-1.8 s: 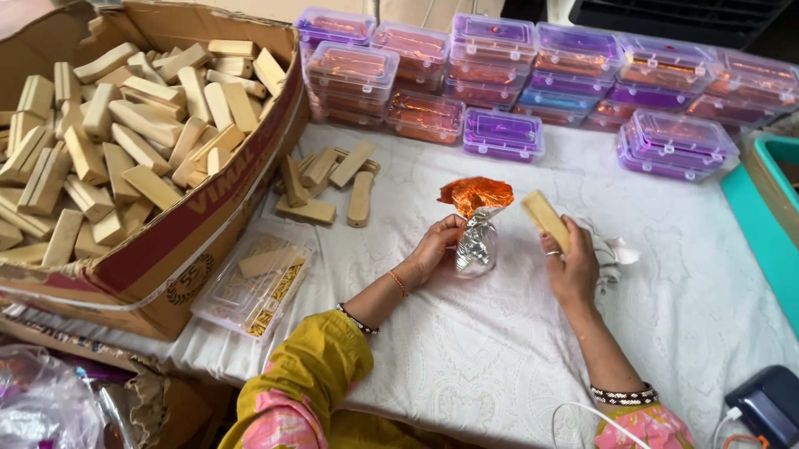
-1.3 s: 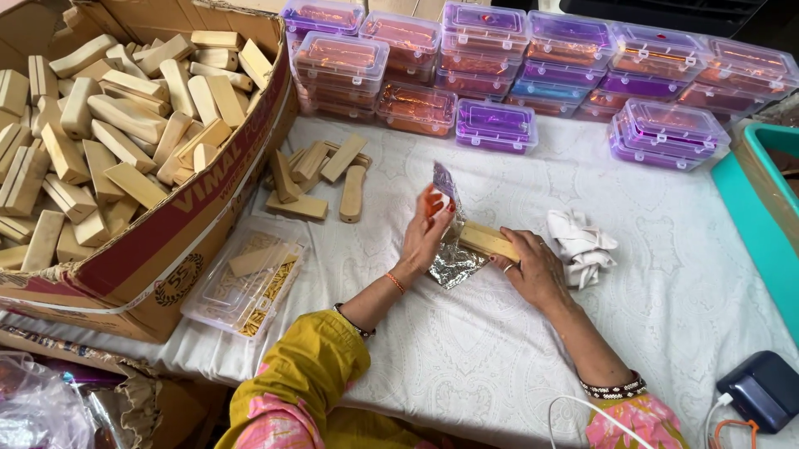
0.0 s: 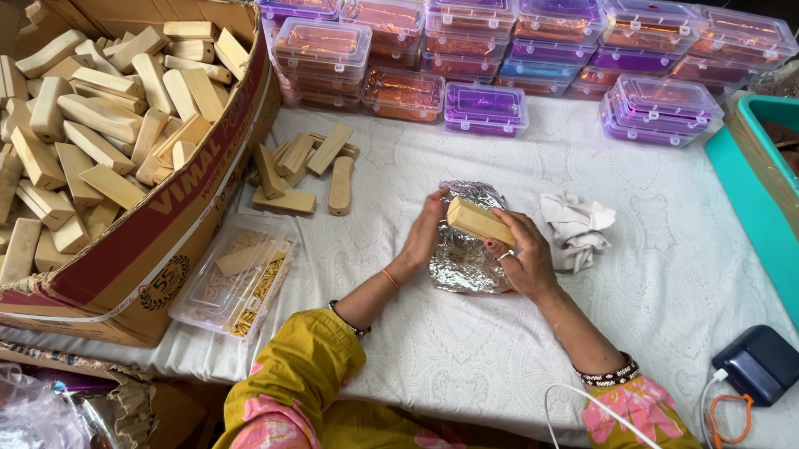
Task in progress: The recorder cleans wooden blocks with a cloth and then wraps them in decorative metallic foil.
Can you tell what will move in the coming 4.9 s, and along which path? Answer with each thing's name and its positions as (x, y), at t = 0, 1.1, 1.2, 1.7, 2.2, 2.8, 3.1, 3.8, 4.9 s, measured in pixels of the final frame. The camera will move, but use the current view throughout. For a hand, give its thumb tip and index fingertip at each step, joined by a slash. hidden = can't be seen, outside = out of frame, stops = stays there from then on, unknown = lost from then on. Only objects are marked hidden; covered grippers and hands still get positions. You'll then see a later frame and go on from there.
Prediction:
orange and silver foil sheet: (469, 243) (476, 238) (470, 227) (468, 221) (467, 216) (465, 210) (466, 211) (472, 216) (475, 216)
pale wooden block: (482, 222) (507, 222) (507, 218) (477, 249) (483, 241) (486, 241) (486, 242) hidden hidden
left hand: (439, 199)/(449, 191) (478, 271)/(479, 245) (475, 260)/(472, 230) (461, 219)/(466, 211) (473, 260)/(478, 228) (483, 288)/(489, 250) (474, 259)/(477, 246) (460, 232)/(460, 229) (474, 252)/(479, 230)
right hand: (490, 242)/(498, 210) (512, 239)/(522, 215) (512, 236)/(523, 214) (480, 265)/(480, 235) (500, 240)/(497, 222) (495, 252)/(488, 227) (491, 252)/(485, 230) (490, 247)/(488, 231) (499, 234)/(493, 229)

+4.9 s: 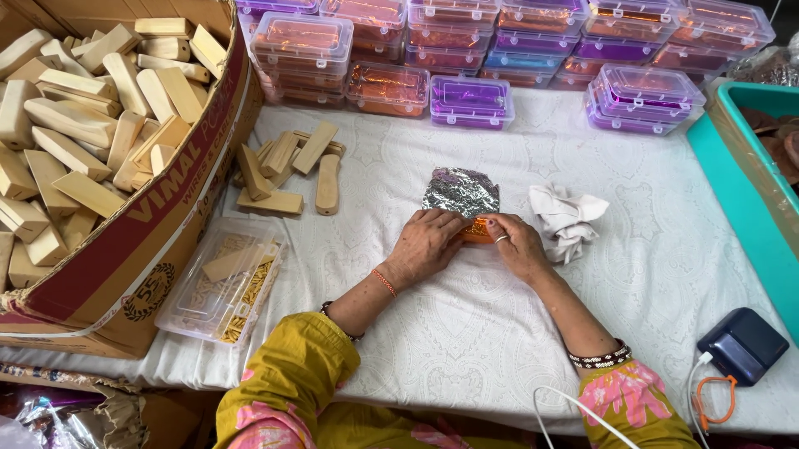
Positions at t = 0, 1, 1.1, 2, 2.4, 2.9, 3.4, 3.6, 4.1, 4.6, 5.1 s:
orange and silver foil sheet: (463, 206) (460, 212) (462, 212) (467, 217) (469, 219) (468, 217) (468, 221) (469, 222) (465, 229) (465, 243) (467, 243)
left hand: (463, 243)/(468, 220) (458, 240)/(462, 225) (457, 236)/(461, 220) (454, 233)/(450, 213) (456, 234)/(451, 210) (456, 248)/(457, 214) (456, 245)/(452, 217) (454, 241)/(451, 213) (457, 238)/(445, 217) (458, 238)/(448, 223) (462, 256)/(454, 229)
right hand: (488, 223)/(482, 218) (482, 229)/(482, 214) (472, 241)/(472, 223) (484, 225)/(478, 217) (483, 226)/(484, 221) (485, 226)/(486, 223) (473, 247)/(481, 223) (474, 242)/(482, 224) (482, 235)/(482, 227) stops

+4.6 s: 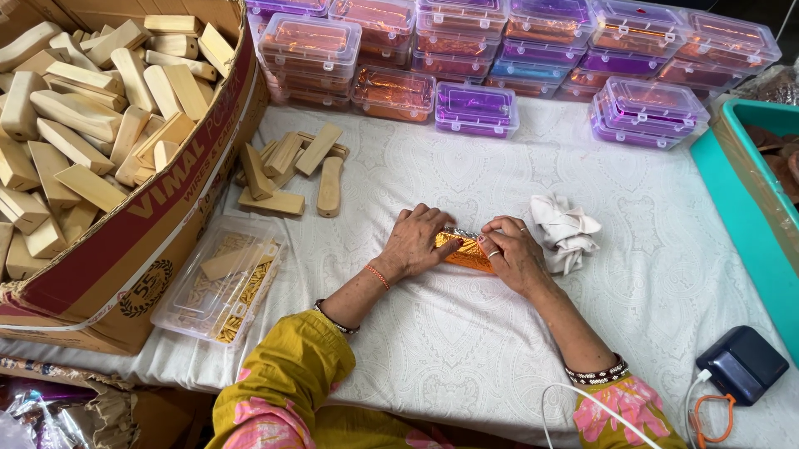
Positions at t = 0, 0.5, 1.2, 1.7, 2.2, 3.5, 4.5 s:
orange and silver foil sheet: (466, 249) (468, 249) (471, 244) (470, 242) (470, 242) (471, 231) (470, 229)
left hand: (459, 244)/(450, 229) (462, 262)/(455, 235) (461, 256)/(462, 221) (462, 247)/(450, 233) (462, 241)/(458, 221) (453, 241)/(456, 216) (453, 234)/(453, 212)
right hand: (481, 241)/(481, 239) (482, 239)/(484, 235) (477, 264)/(481, 237) (482, 252)/(481, 240) (482, 243)/(483, 236) (486, 243)/(485, 222) (484, 251)/(491, 217)

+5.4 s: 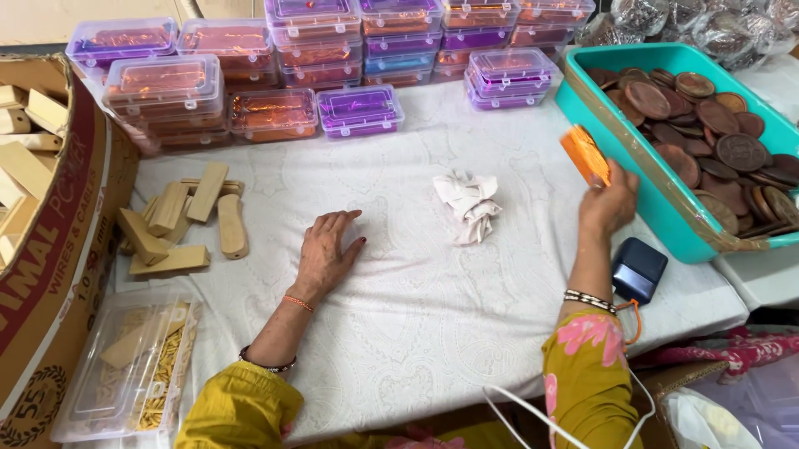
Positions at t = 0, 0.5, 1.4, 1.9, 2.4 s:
orange and silver foil sheet: (587, 156) (595, 178) (586, 198) hidden hidden
white cleaning cloth: (468, 206) (468, 206) (443, 201) stops
clear plastic box of yellow bits: (129, 364) (129, 364) (129, 364) (134, 351) (143, 343)
left hand: (362, 241)/(357, 212) (363, 244)/(361, 223) (355, 278)/(352, 249) (160, 362)/(172, 331) (166, 384)/(157, 355)
right hand: (594, 174)/(608, 156) (606, 194)/(619, 188) (430, 216)/(431, 191) (434, 214)/(437, 192) (434, 215)/(438, 193)

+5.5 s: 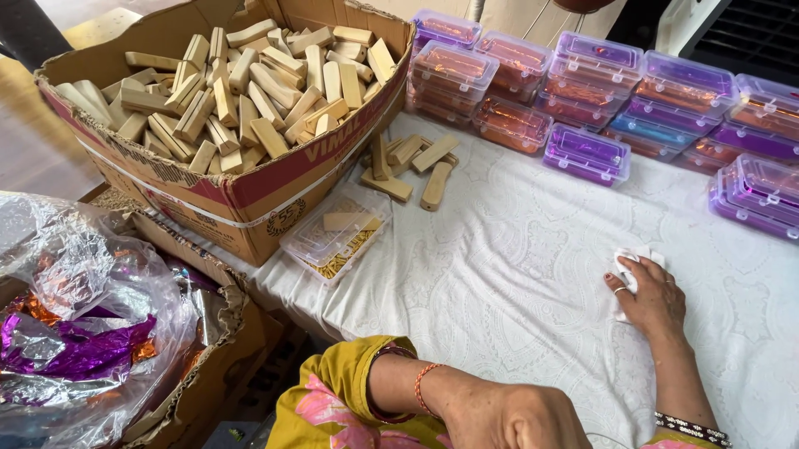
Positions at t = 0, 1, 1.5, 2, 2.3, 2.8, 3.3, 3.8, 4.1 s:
flat-sided wooden block: (434, 152) (434, 152) (440, 149) (444, 147) (455, 138) (561, 242) stops
grooved wooden block: (404, 151) (404, 151) hidden hidden hidden (523, 206) stops
left hand: outside/(507, 439) outside (456, 185)/(450, 162) (443, 164)/(422, 153) (455, 163)/(435, 152) (503, 218)/(500, 189) (476, 215)/(463, 190) (470, 382)/(476, 367) (470, 384)/(464, 373)

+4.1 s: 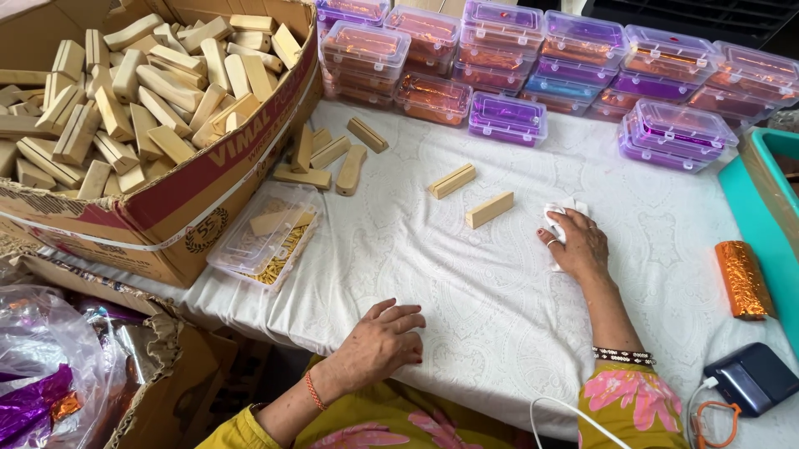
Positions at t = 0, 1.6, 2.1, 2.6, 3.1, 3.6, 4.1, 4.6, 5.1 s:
white cleaning cloth: (562, 224) (564, 225) (563, 226) (565, 229) (535, 223) (549, 238) (521, 227) (498, 214) (542, 206)
flat-sided wooden block: (489, 210) (489, 210) (489, 210) (489, 210) (509, 231) (512, 232) (505, 233) (500, 233) (511, 233)
left hand: (420, 364)/(413, 355) (447, 448)/(466, 404) unknown
right hand: (539, 233)/(549, 215) (542, 236)/(553, 217) (541, 238)/(552, 219) (546, 240)/(558, 221) (526, 225)/(535, 207) (555, 227)/(563, 221) (535, 239)/(544, 224) (517, 239)/(515, 214) (558, 228)/(549, 199)

